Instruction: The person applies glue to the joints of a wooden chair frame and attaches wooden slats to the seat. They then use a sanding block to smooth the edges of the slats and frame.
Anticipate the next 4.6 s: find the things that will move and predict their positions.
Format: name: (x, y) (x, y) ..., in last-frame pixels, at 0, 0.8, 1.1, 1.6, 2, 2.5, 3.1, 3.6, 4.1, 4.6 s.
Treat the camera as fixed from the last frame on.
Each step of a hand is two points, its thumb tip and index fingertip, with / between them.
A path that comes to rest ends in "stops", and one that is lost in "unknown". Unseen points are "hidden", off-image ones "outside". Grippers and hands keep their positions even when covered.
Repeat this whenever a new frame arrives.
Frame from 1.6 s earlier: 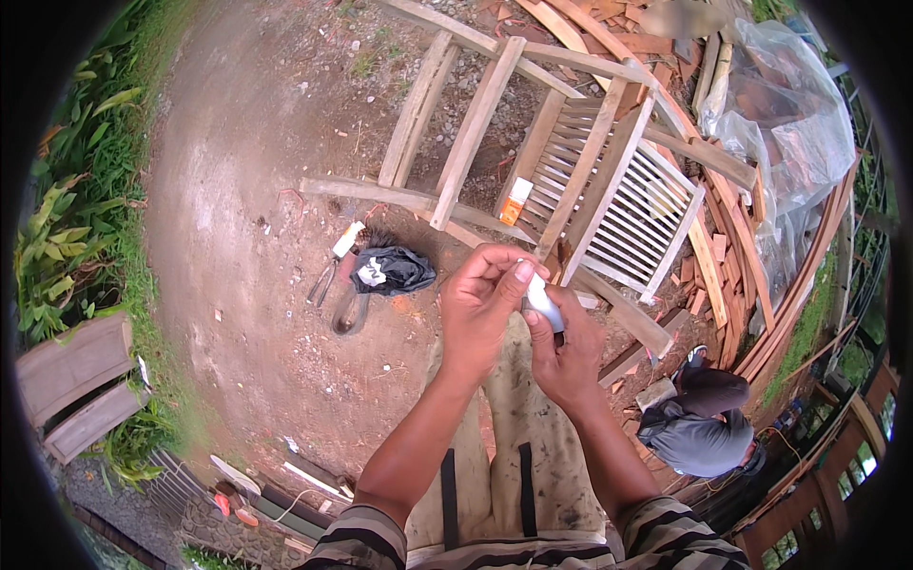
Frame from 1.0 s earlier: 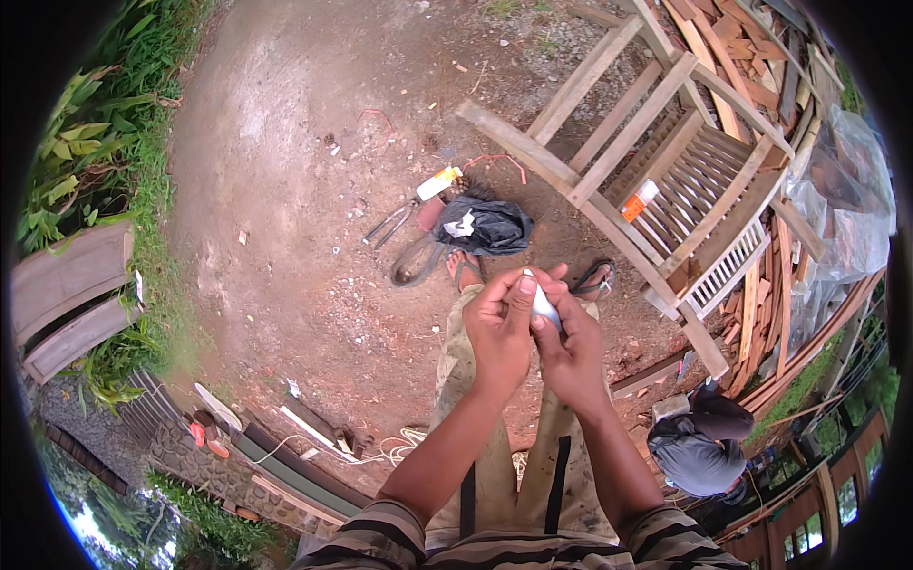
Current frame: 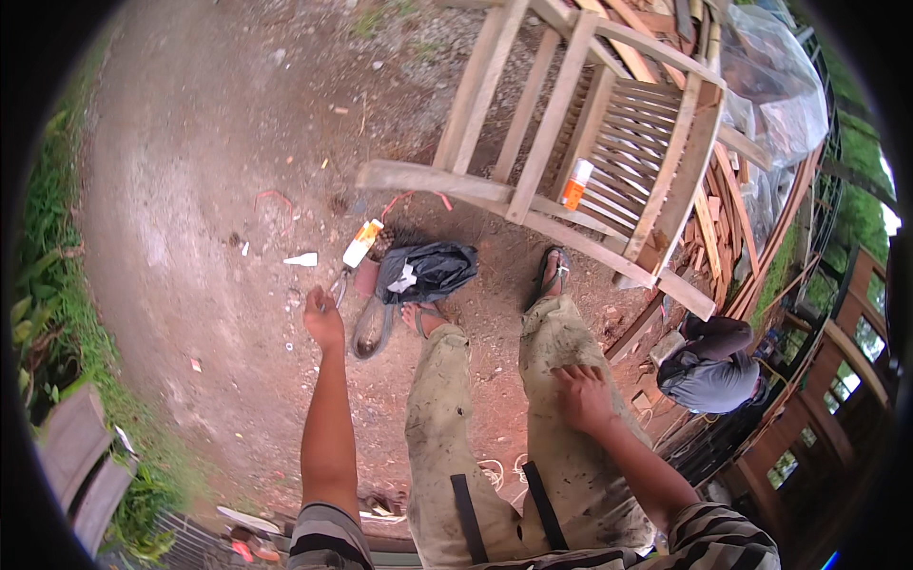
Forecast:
wooden slatted folding chair: (613, 150) (613, 150) (601, 153) (592, 154) (597, 150) (601, 140) (642, 166) (631, 174) (613, 167) (591, 167)
left hand: (328, 295)/(319, 286) (548, 161)/(536, 157) (548, 108)/(532, 120) (546, 100)/(541, 121) (560, 104)/(540, 123) (559, 84)/(537, 109) (590, 92)/(554, 118) (589, 95)/(555, 122) (573, 102)/(547, 118) (494, 204)/(491, 204)
right hand: (560, 394)/(558, 370) (670, 280)/(673, 273) (641, 261)/(645, 272) (616, 262)/(622, 266) (610, 266)/(619, 266) (612, 268)/(621, 264) (634, 324)/(645, 316) (625, 310)/(636, 305) (616, 282)/(627, 280) (612, 278)/(623, 276)

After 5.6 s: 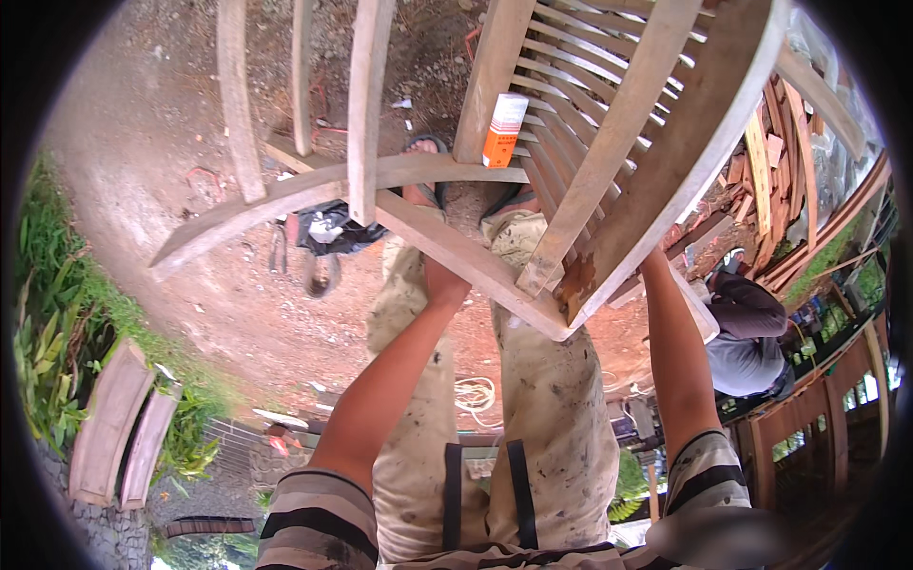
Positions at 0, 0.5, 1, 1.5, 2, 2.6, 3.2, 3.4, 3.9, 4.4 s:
wooden slatted folding chair: (578, 93) (547, 97) (546, 93) (554, 89) (559, 89) (569, 89) (577, 91) (575, 86) (579, 66) (579, 66)
reddish-brown wooden wedge: hidden (455, 318) (557, 266) (568, 261) (528, 276) (517, 214) (504, 158) (505, 235) (475, 301) (424, 336)
left hand: (478, 254)/(458, 233) (458, 328)/(441, 294) (554, 285)/(532, 291) (567, 308)/(555, 285) (557, 275)/(534, 258) (514, 170)/(502, 153) (501, 184)/(486, 176) (504, 273)/(492, 253) (478, 340)/(463, 319) (416, 370)/(401, 361)
right hand: (609, 225)/(621, 215) (592, 222)/(614, 217) (592, 220)/(613, 217) (593, 219)/(617, 214) (598, 217)/(617, 211) (636, 251)/(633, 229) (644, 266)/(632, 241) (643, 271)/(635, 244) (474, 146)/(513, 104) (481, 120)/(502, 93)

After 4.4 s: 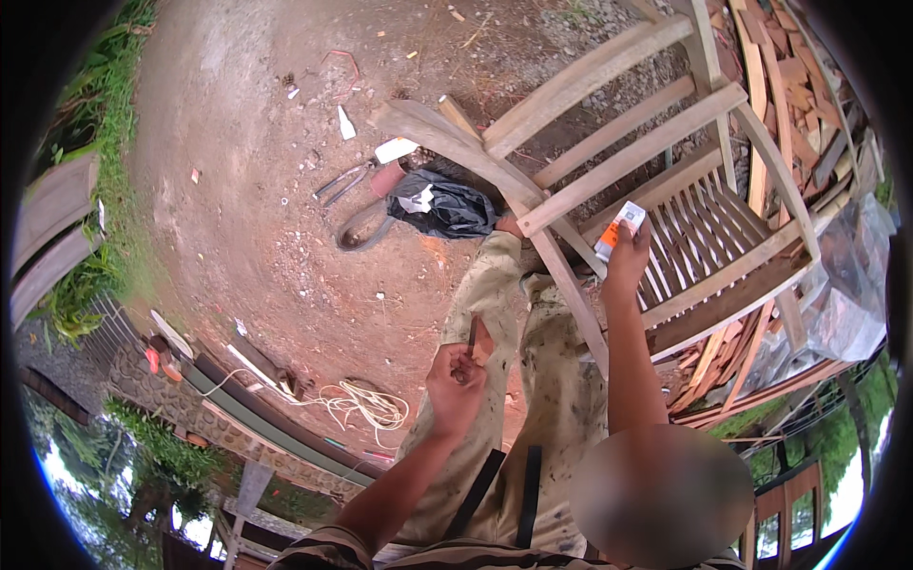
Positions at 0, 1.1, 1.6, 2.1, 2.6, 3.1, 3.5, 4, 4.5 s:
orange and white glue box: (619, 231) (409, 172) stops
reddish-brown wooden wedge: (479, 339) (467, 342) (450, 337) (458, 336) (498, 338) (480, 325) (478, 324) (486, 322) (490, 322)
left hand: (477, 363)/(470, 350) (470, 359)/(460, 354) (452, 354)/(446, 348) (458, 357)/(451, 347) (487, 350)/(486, 346) (362, 117)/(342, 117) (364, 126)/(347, 126) (352, 132)/(346, 133) (345, 119)/(336, 125)
right hand: (620, 226)/(634, 218) (420, 163)/(416, 175) (434, 198)/(444, 192) (496, 277)/(500, 266) (482, 346)/(494, 322) (483, 328)/(483, 322) (481, 326)/(481, 322) (484, 326)/(487, 320) (489, 326)/(491, 320)

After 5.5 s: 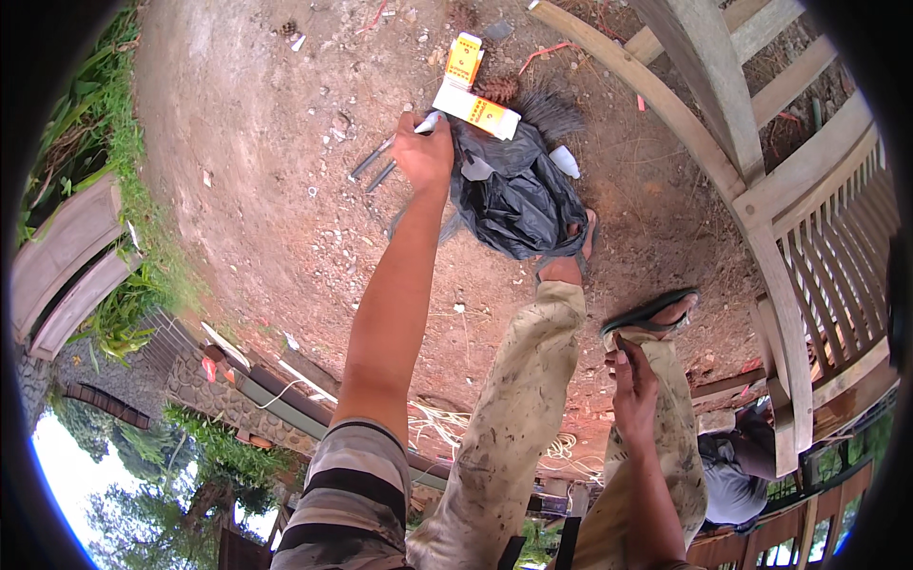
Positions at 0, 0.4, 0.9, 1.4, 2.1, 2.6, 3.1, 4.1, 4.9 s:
wooden slatted folding chair: (827, 235) (827, 235) (827, 235) (827, 235) (827, 235) (827, 235) (840, 236) (857, 244) (871, 257)
reddish-brown wooden wedge: (621, 346) (622, 350) (635, 372) (656, 447) (819, 412) (821, 379) (817, 394) (789, 232) (802, 234)
left hand: (440, 118)/(425, 125) (436, 123)/(411, 130) (579, 351)/(583, 323) (634, 481)/(643, 443) (803, 434)/(814, 407) (801, 410)/(810, 387) (797, 423)/(806, 398) (785, 252)/(773, 236) (801, 250)/(789, 239)
right hand: (621, 354)/(617, 343) (623, 356)/(619, 344) (605, 383)/(658, 331) (686, 525)/(746, 439) (598, 531)/(619, 502) (669, 530)/(683, 502) (858, 391)/(844, 365) (854, 373)/(833, 361) (844, 378)/(830, 373)

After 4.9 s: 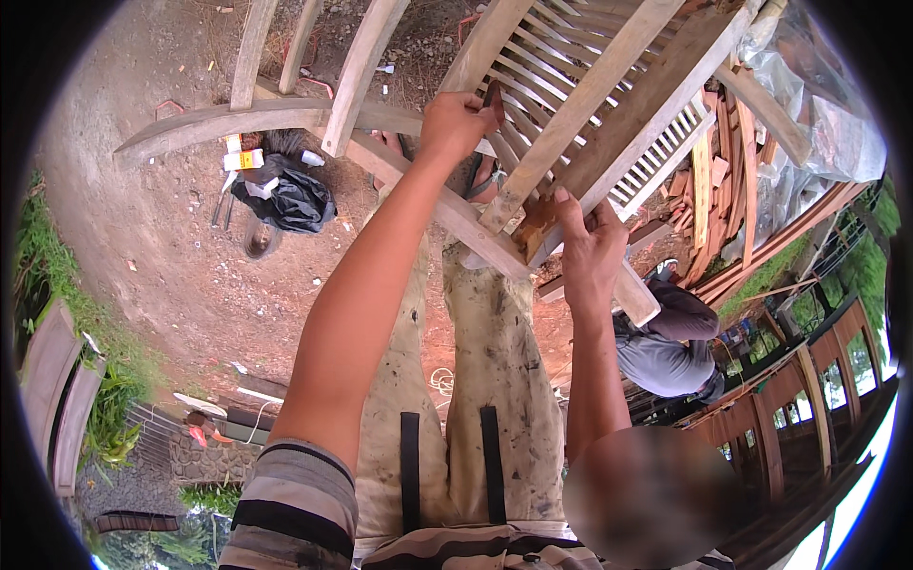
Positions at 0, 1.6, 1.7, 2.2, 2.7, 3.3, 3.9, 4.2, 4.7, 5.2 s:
wooden slatted folding chair: (564, 71) (522, 92) (524, 85) (522, 79) (545, 100) (529, 99) (518, 98) (502, 104) (514, 85) (526, 88)
reddish-brown wooden wedge: (494, 103) (445, 136) (447, 132) (519, 216) (522, 213) (521, 214) (533, 210) (536, 210) (534, 210) (526, 207)
left hand: (493, 116)/(484, 114) (449, 156)/(434, 151) (451, 156)/(436, 151) (502, 246)/(498, 236) (508, 248)/(494, 230) (515, 250)/(483, 176) (522, 246)/(513, 160) (521, 256)/(522, 184) (523, 244)/(506, 170) (511, 251)/(522, 189)
right hand: (563, 193)/(561, 198) (695, 214)/(659, 176) (671, 163)/(633, 128) (659, 164)/(611, 122) (646, 164)/(593, 124) (637, 156)/(587, 118) (645, 152)/(609, 111) (642, 144)/(606, 108) (641, 147)/(610, 115) (640, 152)/(598, 118)

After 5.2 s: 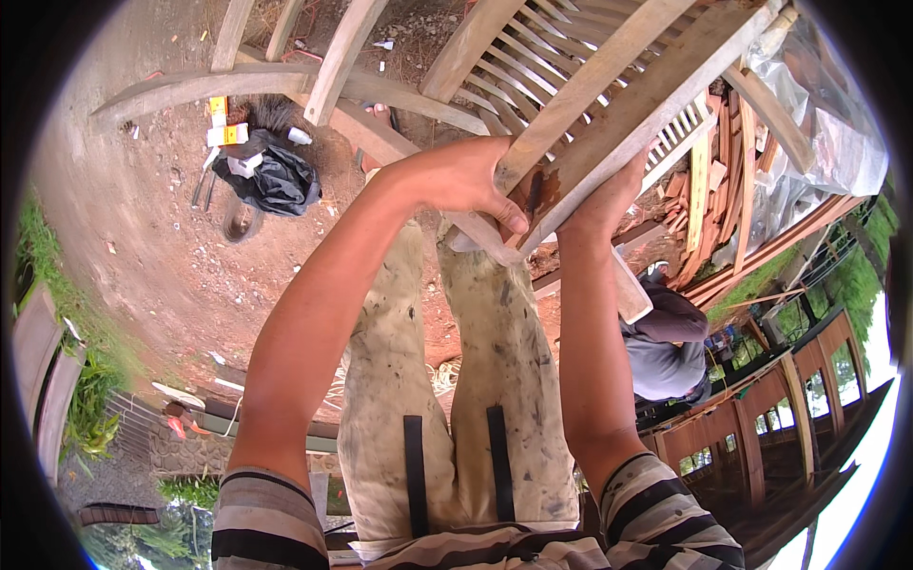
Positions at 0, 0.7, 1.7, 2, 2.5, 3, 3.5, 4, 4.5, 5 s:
wooden slatted folding chair: (542, 64) (544, 39) (531, 45) (540, 49) (576, 26) (578, 25) (578, 37) (549, 36) (558, 43) (562, 36)
reddish-brown wooden wedge: (532, 192) (491, 189) (497, 202) (507, 207) (510, 206) (516, 198) (516, 200) (515, 195) (538, 204) (543, 203)
left hand: (514, 238)/(527, 174) (490, 231)/(483, 124) (487, 239)/(499, 161) (498, 248)/(509, 163) (502, 246)/(520, 159) (509, 238)/(528, 163) (519, 239)/(516, 140) (505, 236)/(495, 130) (519, 223)/(529, 146) (521, 219)/(526, 151)
right hand: (658, 142)/(613, 105) (619, 131)/(578, 105) (533, 97)/(549, 79) (549, 106)/(557, 92) (709, 76)/(662, 59) (654, 41)/(657, 45) (669, 38)/(664, 44) (600, 0)/outside outside outside

